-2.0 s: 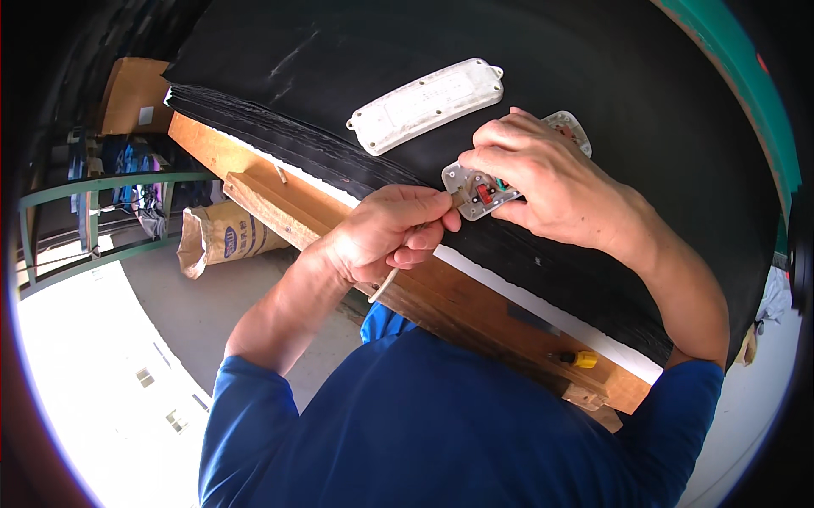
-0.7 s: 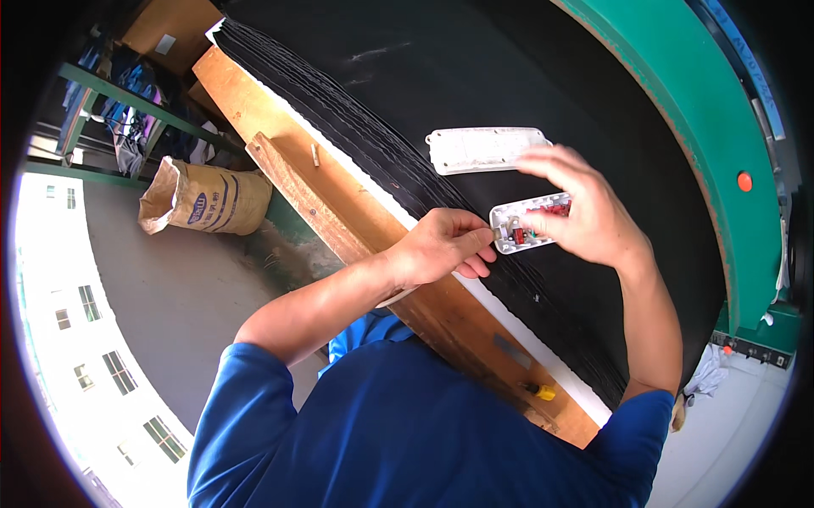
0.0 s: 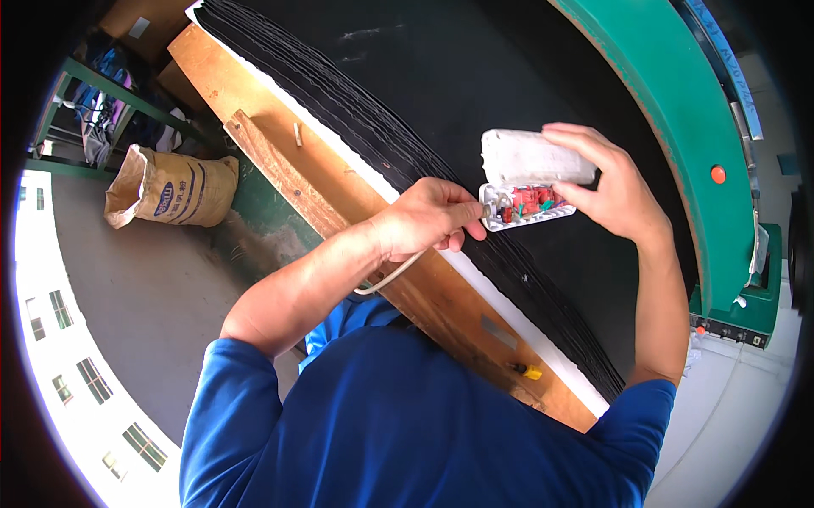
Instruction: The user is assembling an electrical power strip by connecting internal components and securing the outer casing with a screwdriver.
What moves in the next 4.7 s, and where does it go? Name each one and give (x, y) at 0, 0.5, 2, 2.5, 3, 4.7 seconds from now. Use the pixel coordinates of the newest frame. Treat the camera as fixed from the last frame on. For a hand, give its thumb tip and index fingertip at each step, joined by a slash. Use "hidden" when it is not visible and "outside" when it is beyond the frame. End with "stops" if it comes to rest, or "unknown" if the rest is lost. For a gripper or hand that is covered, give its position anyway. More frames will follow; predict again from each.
white power strip body: (528, 204) (526, 201) (539, 201) (501, 208) (526, 211) (523, 208)
white power strip back cover: (538, 159) (591, 167) (587, 193) (551, 195) (531, 201) (531, 221)
left hand: (484, 211)/(483, 219) (482, 209)/(482, 222) (516, 218)/(534, 193) (456, 194)/(463, 167) (468, 219)/(463, 194) (510, 250)/(491, 218)
right hand: (564, 186)/(548, 137) (605, 201)/(602, 150) (594, 222)/(600, 180) (570, 220)/(563, 177) (559, 222)/(543, 180) (559, 234)/(540, 199)

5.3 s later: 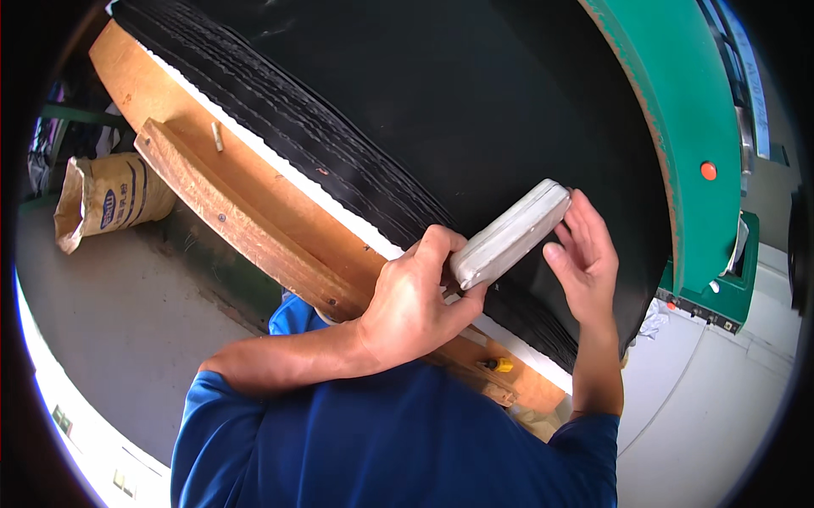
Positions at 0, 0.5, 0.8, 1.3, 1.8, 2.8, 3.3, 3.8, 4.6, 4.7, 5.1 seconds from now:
white power strip body: (509, 231) (504, 251) (507, 266) (495, 289) (479, 296) (491, 274) (490, 254) (493, 244) (503, 239) stops
white power strip back cover: (516, 244) (512, 263) (515, 278) (494, 287) (478, 295) (500, 283) (500, 260) (503, 248) (515, 239) stops
yellow-handled screwdriver: (499, 364) (499, 364) (499, 364) (491, 361) (574, 359) (554, 311) (562, 288) (555, 268) (564, 247) (559, 250) (559, 256)
white power cord with plug: hidden hidden (393, 340) (407, 350) (401, 356) (397, 354) (396, 347) (398, 344) (409, 338) stops
left hand: (477, 286)/(458, 249) (465, 305)/(449, 266) (512, 309)/(498, 273) (507, 308)/(502, 283) (492, 318)/(504, 272) (477, 305)/(515, 241) (475, 288)/(500, 219) (479, 277)/(494, 207) (488, 276)/(496, 211) (487, 275)/(495, 211) (485, 279)/(490, 226)
right hand: (548, 245)/(574, 191) (551, 237)/(547, 199) (549, 256)/(544, 208) (501, 371)/(501, 360) (557, 374)/(592, 369) (561, 323)/(569, 300) (558, 286)/(577, 254) (557, 270)/(571, 240) (574, 244)/(583, 212) (565, 251)/(575, 214) (549, 256)/(550, 228)

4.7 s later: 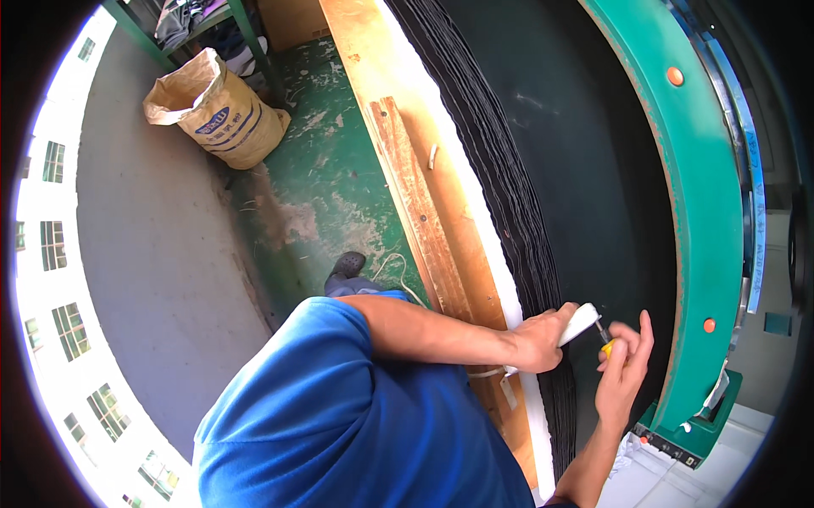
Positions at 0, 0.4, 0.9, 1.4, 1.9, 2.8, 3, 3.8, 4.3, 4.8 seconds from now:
white power strip body: (574, 325) (572, 328) (559, 331) (539, 325) (538, 324) (567, 324) (574, 323) stops
white power strip back cover: (579, 329) (577, 331) (566, 339) (544, 333) (545, 333) (575, 329) (580, 328) stops
yellow-handled screwdriver: (608, 343) (607, 345) (618, 363) (628, 369) (626, 363) (612, 355) (610, 348) (606, 351) (607, 353) (611, 346)
right hand: (612, 344)/(624, 324) (601, 345)/(608, 328) (596, 358)/(609, 344) (600, 363)/(616, 353) (597, 358)/(611, 349) (613, 338)/(626, 318) (614, 342)/(633, 317) (611, 345)/(622, 326) (616, 344)/(619, 340) (605, 349)/(615, 341)

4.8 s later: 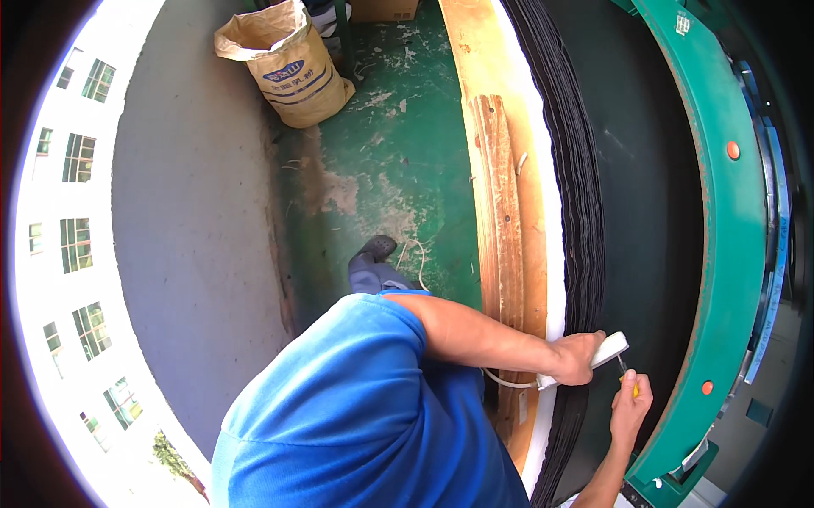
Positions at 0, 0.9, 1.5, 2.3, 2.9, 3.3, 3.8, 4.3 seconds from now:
white power strip body: (603, 352) (585, 333) (588, 320) (611, 293) (617, 287) (620, 292) (622, 295) (627, 304)
white power strip back cover: (608, 356) (590, 342) (595, 327) (620, 297) (625, 291) (627, 295) (629, 298) (632, 312)
yellow-handled screwdriver: (628, 378) (617, 404) (569, 389) (590, 382) (589, 378) (582, 375) (582, 379) (567, 377)
white power cord with plug: (511, 384) (498, 375) (500, 371) (512, 368) (508, 364) (510, 361) (510, 354) (502, 354)
left hand: (583, 371)/(595, 346) (589, 353)/(602, 328) (595, 342)/(606, 315) (603, 318)/(608, 280) (606, 313)/(611, 266) (605, 314)/(614, 270) (602, 317)/(618, 274) (606, 317)/(628, 279)
right hand: (618, 382)/(628, 376) (612, 407)/(632, 397) (561, 396)/(580, 375) (579, 384)/(608, 355) (586, 376)/(613, 352) (580, 377)/(603, 357) (571, 375)/(589, 361) (579, 360)/(565, 364)

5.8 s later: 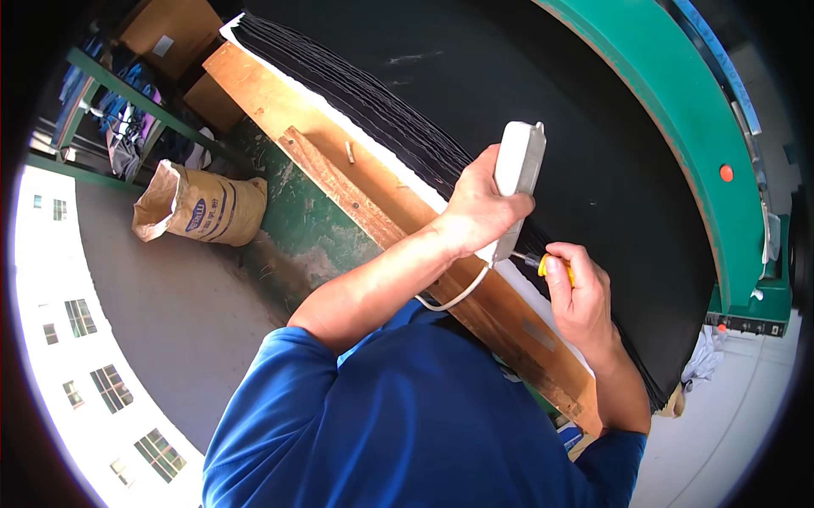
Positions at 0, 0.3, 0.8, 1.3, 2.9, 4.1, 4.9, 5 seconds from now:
white power strip body: (511, 184) (507, 176) (505, 170) (515, 170) (553, 233) (695, 350) hidden hidden
white power strip back cover: (525, 187) (521, 175) (520, 168) (530, 171) (570, 246) (690, 352) hidden hidden
yellow-handled screwdriver: (544, 264) (538, 260) (540, 258) (545, 266) (575, 372) (588, 403) stops
white power cord with plug: (457, 300) (458, 298) (455, 298) (457, 296) (467, 322) (597, 399) (634, 423) (626, 416)
left hand: (528, 202)/(521, 160) (528, 195)/(518, 152) (527, 190)/(512, 145) (531, 194)/(518, 145) (561, 251)/(572, 206) (709, 344)/(719, 320) (608, 186)/(595, 165) (651, 248)/(643, 225)
right hand: (542, 273)/(547, 253) (546, 257)/(543, 237) (533, 267)/(543, 224) (536, 269)/(553, 222) (560, 368)/(571, 358) (600, 430)/(604, 417) (640, 422)/(638, 415) (632, 419)/(627, 414)

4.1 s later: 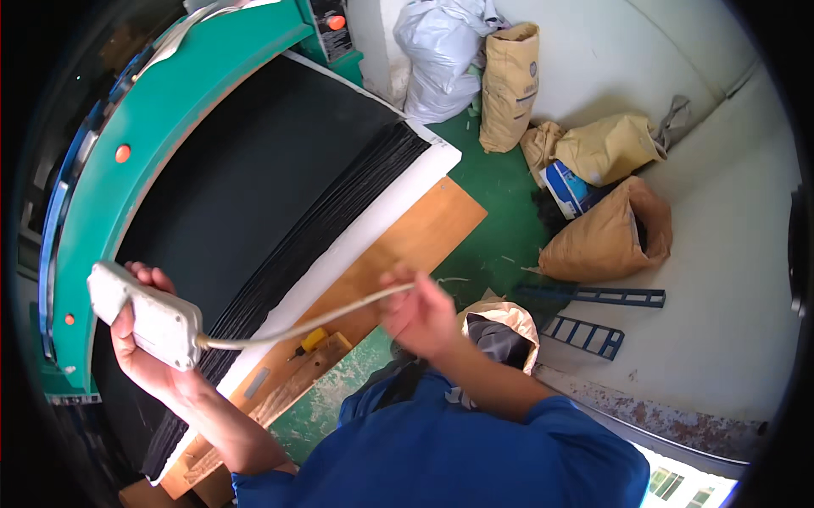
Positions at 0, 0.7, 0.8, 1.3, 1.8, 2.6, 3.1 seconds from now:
white power strip body: (144, 317) hidden hidden hidden hidden hidden (183, 315)
white power strip back cover: (149, 321) hidden hidden hidden hidden hidden (179, 312)
white power cord with plug: (324, 317) (504, 124) (506, 128) (567, 129) (559, 130) (526, 155) (487, 245)
left hand: (127, 310)/(125, 266) (159, 310)/(149, 325) (184, 256)/(169, 274) (371, 94)/(352, 89) (464, 122)/(458, 119) (496, 155)/(499, 163) (440, 245)/(451, 245)
right hand: (415, 270)/(390, 270) (479, 134)/(463, 142) (486, 139)/(475, 150) (560, 136)/(561, 138) (556, 135)/(562, 134) (559, 146)/(557, 136) (533, 232)/(521, 232)

